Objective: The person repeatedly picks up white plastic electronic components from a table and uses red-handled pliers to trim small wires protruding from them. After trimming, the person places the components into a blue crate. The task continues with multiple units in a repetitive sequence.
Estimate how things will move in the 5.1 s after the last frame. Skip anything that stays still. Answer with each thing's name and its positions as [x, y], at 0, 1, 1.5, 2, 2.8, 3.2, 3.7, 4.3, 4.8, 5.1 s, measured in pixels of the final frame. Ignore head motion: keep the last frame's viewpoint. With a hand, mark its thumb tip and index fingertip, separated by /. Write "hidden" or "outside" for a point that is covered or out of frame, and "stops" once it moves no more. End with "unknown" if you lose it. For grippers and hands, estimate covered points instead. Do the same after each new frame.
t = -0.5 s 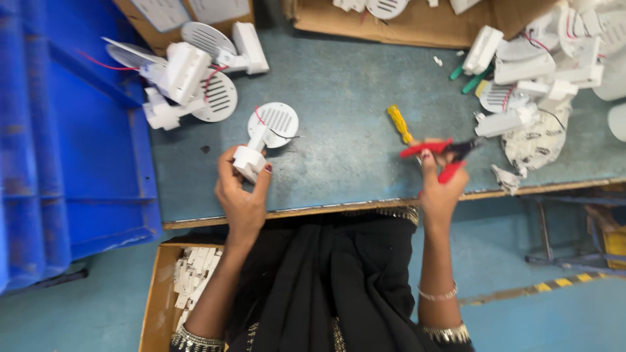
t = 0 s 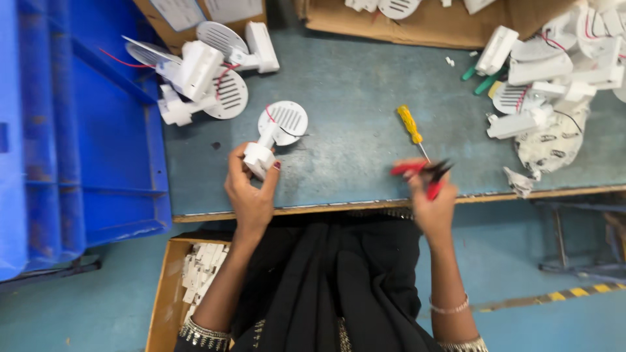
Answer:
white plastic fixture with round slotted plate and wires: [274, 135] [273, 136] [274, 137] [269, 148] [307, 184] [317, 199] [317, 208] [307, 159] [308, 153] [318, 154]
red-handled cutting pliers: [426, 175] [427, 181] [459, 152] [415, 165] [356, 196] [380, 186] [372, 193] [363, 162] [360, 166] [378, 165]
left hand: [277, 162]/[257, 145] [277, 162]/[256, 144] [276, 163]/[254, 146] [274, 167]/[250, 147] [301, 207]/[294, 186] [298, 219]/[302, 194] [282, 220]/[302, 196] [294, 137]/[297, 144] [344, 193]/[320, 144] [331, 183]/[325, 131]
right hand: [416, 171]/[414, 164] [417, 177]/[416, 169] [431, 152]/[430, 146] [384, 171]/[392, 153] [333, 201]/[340, 188] [360, 194]/[362, 178] [354, 201]/[352, 195] [351, 168]/[353, 161] [355, 163]/[358, 156] [356, 157]/[360, 160]

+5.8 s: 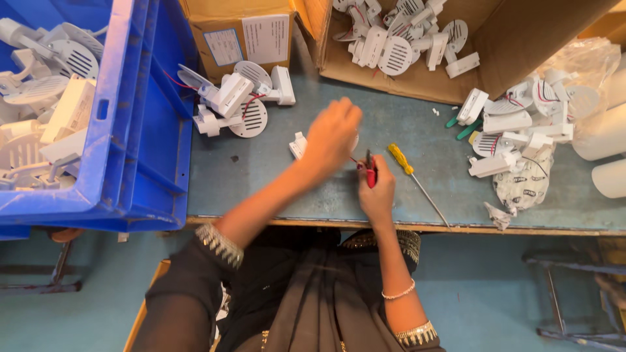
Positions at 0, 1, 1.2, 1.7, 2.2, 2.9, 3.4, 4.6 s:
white plastic fixture with round slotted plate and wires: [305, 147] [335, 140] [333, 138] [334, 136] [333, 134] [330, 134] [327, 136] [333, 164]
red-handled cutting pliers: [370, 170] [397, 165] [393, 163] [393, 156] [390, 154] [390, 149] [384, 152] [381, 169]
left hand: [356, 141]/[355, 126] [363, 161]/[360, 155] [363, 159]/[360, 156] [361, 155]/[361, 152] [360, 152]/[363, 151] [357, 151]/[364, 146] [354, 152]/[358, 154] [357, 150]/[361, 157]
right hand: [364, 163]/[365, 162] [379, 159]/[378, 162] [375, 157]/[376, 159] [376, 151]/[376, 146] [370, 149]/[371, 150] [372, 147]/[372, 145] [371, 152]/[369, 151] [368, 174]/[366, 181]

